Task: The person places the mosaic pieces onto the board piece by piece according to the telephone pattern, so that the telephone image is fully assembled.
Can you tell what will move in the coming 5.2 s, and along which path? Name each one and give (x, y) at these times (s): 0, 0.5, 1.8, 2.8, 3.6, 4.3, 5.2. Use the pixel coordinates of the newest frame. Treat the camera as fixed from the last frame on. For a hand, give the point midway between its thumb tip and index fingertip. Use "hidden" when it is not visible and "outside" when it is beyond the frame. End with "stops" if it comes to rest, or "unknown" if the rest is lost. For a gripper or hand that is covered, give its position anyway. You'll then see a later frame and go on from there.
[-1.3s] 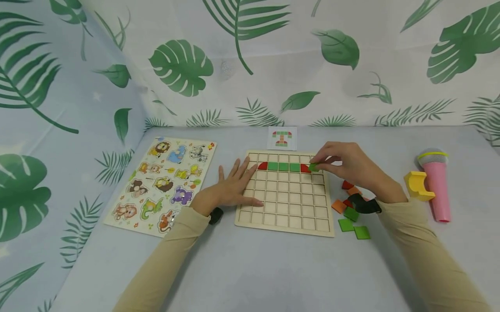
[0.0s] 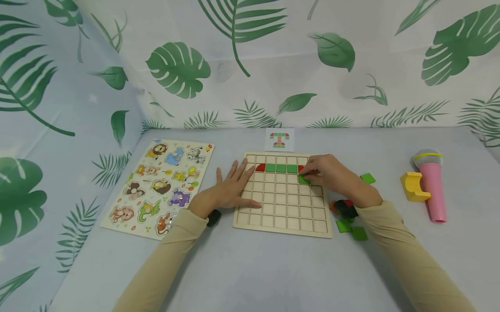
green square tile: (367, 179) (367, 179) (367, 179) (367, 177) (274, 164) (260, 175) (259, 176)
right hand: (310, 179) (311, 179) (373, 182) (374, 180) (285, 164) (267, 173) (266, 173)

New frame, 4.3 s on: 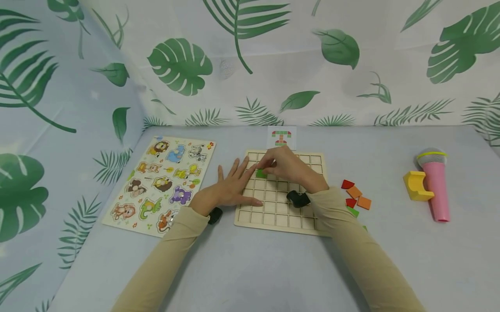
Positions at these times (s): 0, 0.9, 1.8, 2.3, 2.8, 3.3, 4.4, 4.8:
orange square tile: (338, 206) (338, 206) (338, 206) (338, 206) (338, 206) (340, 201) (331, 190) (305, 178)
right hand: (269, 171) (268, 171) (280, 180) (330, 192) (339, 208) (343, 204) (337, 194) (311, 178)

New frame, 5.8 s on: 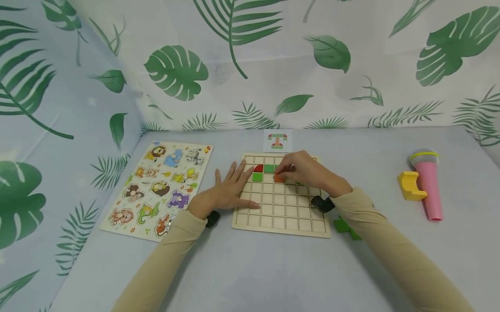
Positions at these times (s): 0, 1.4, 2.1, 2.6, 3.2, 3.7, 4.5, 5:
orange square tile: hidden hidden (352, 193) (351, 192) (355, 191) (356, 188) (303, 171) (281, 175)
right hand: (285, 176) (296, 181) (357, 197) (355, 197) (359, 193) (360, 193) (311, 172) (291, 174)

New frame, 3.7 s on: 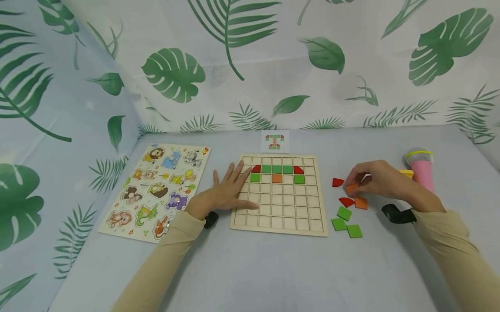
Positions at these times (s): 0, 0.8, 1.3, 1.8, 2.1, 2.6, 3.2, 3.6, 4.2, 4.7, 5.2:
orange square tile: (352, 187) (300, 170) (278, 175) (277, 186) stops
right hand: (356, 192) (308, 172) (288, 173) (284, 184) (283, 187) (284, 187) (284, 188) (290, 189) (347, 199) (364, 204) (364, 204)

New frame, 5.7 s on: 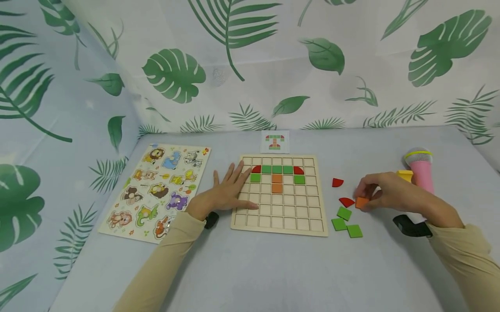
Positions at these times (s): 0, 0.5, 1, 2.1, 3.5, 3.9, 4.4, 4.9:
orange square tile: (362, 203) (355, 192) (300, 180) (277, 197) stops
right hand: (366, 205) (358, 196) (307, 182) (284, 195) (285, 200) (313, 183) (342, 183) (342, 186)

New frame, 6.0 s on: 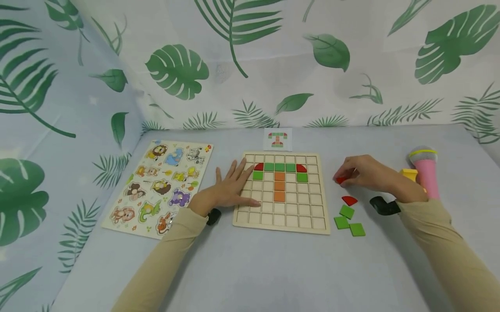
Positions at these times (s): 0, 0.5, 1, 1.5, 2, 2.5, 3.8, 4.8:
red quarter-circle tile: (341, 179) (333, 176) (314, 176) (303, 186) (292, 197) stops
right hand: (345, 184) (338, 179) (320, 180) (309, 193) (297, 195) (296, 196) (301, 192) (352, 201)

